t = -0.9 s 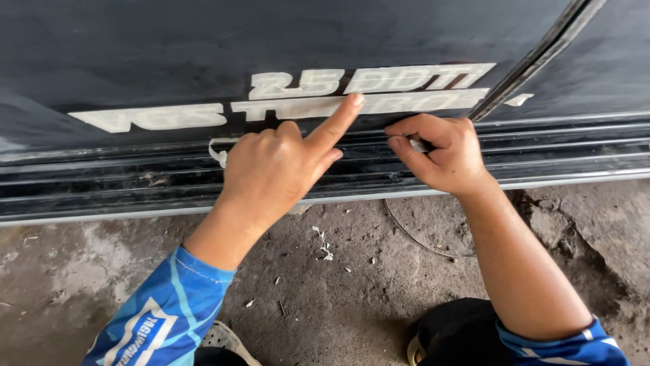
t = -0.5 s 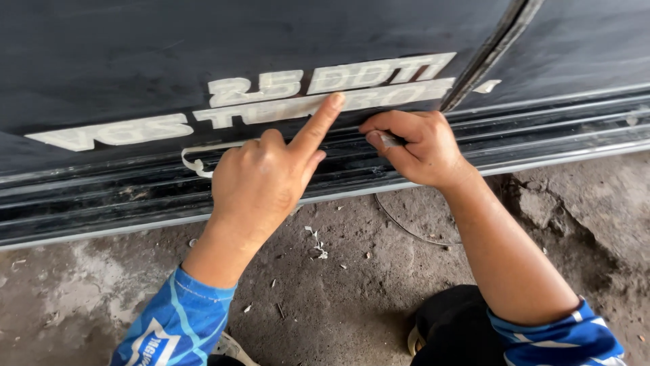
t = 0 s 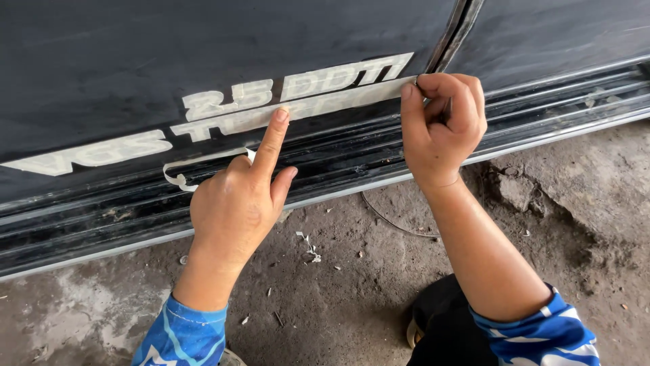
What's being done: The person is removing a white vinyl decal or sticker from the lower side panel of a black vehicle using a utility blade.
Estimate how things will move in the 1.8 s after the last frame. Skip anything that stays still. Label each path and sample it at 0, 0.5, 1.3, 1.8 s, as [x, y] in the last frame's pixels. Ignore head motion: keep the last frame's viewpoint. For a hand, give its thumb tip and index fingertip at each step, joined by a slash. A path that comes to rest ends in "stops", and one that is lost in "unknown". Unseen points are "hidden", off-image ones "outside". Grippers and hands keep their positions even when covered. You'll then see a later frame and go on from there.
small metal utility blade: [404, 129] [443, 119] [429, 94] [431, 116]
right hand: [411, 85]/[423, 83] [410, 84]/[422, 84] [428, 78]/[430, 84] [397, 92]/[427, 79]

